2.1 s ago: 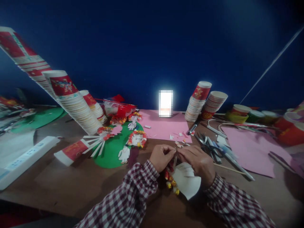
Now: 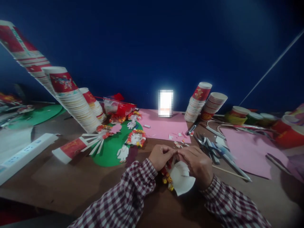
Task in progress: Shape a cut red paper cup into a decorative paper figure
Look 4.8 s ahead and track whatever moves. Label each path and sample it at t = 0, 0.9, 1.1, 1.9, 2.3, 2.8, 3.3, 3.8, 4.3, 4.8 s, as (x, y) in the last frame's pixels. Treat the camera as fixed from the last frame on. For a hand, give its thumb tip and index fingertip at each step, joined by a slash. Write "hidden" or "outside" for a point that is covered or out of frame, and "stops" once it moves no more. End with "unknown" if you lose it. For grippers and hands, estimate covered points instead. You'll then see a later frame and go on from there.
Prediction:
cut paper cup with curled red and yellow strips: (179, 177) (180, 179) (175, 177) (178, 173) (179, 176) (181, 180) (182, 176) (174, 170) (179, 176) (179, 176)
left hand: (177, 149)/(177, 159) (178, 151)/(177, 153) (176, 152)/(176, 147) (177, 153)/(180, 149) (176, 150)/(175, 159) (176, 149)/(176, 158) (176, 152)/(177, 155) (176, 155)/(175, 145) (177, 153)/(175, 144) (177, 150)/(175, 149)

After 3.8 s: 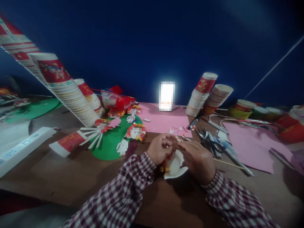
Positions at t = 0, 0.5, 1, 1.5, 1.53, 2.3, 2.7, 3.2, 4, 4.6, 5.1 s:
cut paper cup with curled red and yellow strips: (174, 165) (179, 170) (180, 170) (181, 172) (181, 172) (177, 167) (177, 167) (181, 166) (181, 171) (183, 174) (184, 176)
left hand: (177, 149)/(176, 139) (178, 148)/(176, 138) (178, 144)/(176, 143) (177, 146)/(175, 140) (177, 146)/(175, 140) (177, 149)/(174, 138) (178, 149)/(175, 140) (177, 152)/(178, 144) (177, 154)/(178, 138) (181, 153)/(181, 140) (178, 143)/(179, 150)

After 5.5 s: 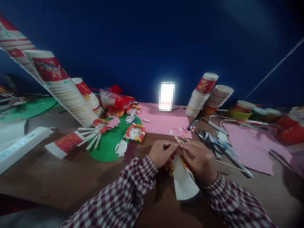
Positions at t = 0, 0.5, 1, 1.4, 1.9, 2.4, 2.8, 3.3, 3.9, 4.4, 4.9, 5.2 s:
cut paper cup with curled red and yellow strips: (183, 178) (178, 178) (174, 174) (172, 172) (182, 178) (182, 178) (181, 176) (180, 177) (176, 177) (177, 175) stops
left hand: (179, 145)/(179, 153) (179, 146)/(178, 152) (177, 146)/(178, 149) (177, 145)/(179, 151) (178, 145)/(177, 153) (176, 145)/(177, 151) (176, 147)/(177, 151) (178, 147)/(176, 154) (176, 148)/(176, 146) (177, 148)/(173, 137) stops

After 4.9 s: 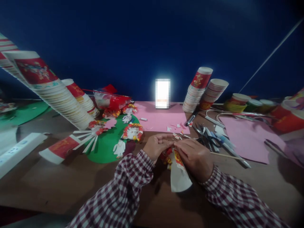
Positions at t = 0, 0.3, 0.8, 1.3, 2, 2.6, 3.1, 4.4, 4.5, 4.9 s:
cut paper cup with curled red and yellow strips: (178, 171) (177, 170) (175, 166) (174, 165) (175, 161) (177, 162) (177, 162) (174, 145) stops
left hand: (175, 143)/(173, 136) (174, 142)/(172, 135) (173, 144)/(171, 136) (173, 145)/(170, 135) (174, 146)/(171, 138) (173, 145)/(172, 138) (174, 144)/(172, 139) (165, 135)/(165, 134) (164, 135)/(165, 133) (166, 134)/(168, 134)
right hand: (179, 149)/(174, 144) (178, 148)/(175, 141) (178, 149)/(174, 144) (177, 150)/(173, 146) (177, 151)/(173, 147) (175, 151)/(173, 146) (175, 151)/(173, 147) (180, 151)/(181, 134) stops

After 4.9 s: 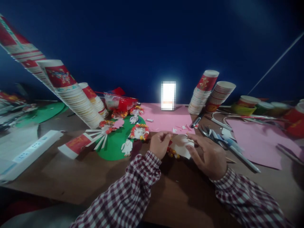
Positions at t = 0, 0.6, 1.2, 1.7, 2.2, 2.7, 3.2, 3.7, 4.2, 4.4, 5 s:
cut paper cup with curled red and yellow strips: (181, 146) (180, 147) (186, 153) (182, 159) (181, 169) (186, 168) (189, 170) (183, 166) (183, 167) (183, 169) (184, 166)
left hand: (172, 135)/(174, 134) (176, 137)/(177, 138) (178, 141)/(179, 141) (178, 140)/(178, 142) (175, 139)/(175, 140) (179, 140)/(179, 143) (184, 143)/(185, 145) (180, 142)/(182, 140) (183, 144)/(183, 143) stops
right hand: (189, 147)/(188, 135) (195, 145)/(197, 130) (195, 145)/(185, 137) (192, 153)/(179, 148) (187, 161)/(176, 159) (194, 143)/(188, 135) (188, 140)/(182, 137) (190, 140)/(188, 137) (189, 142)/(186, 141) (189, 142)/(187, 141) (188, 143)/(182, 139)

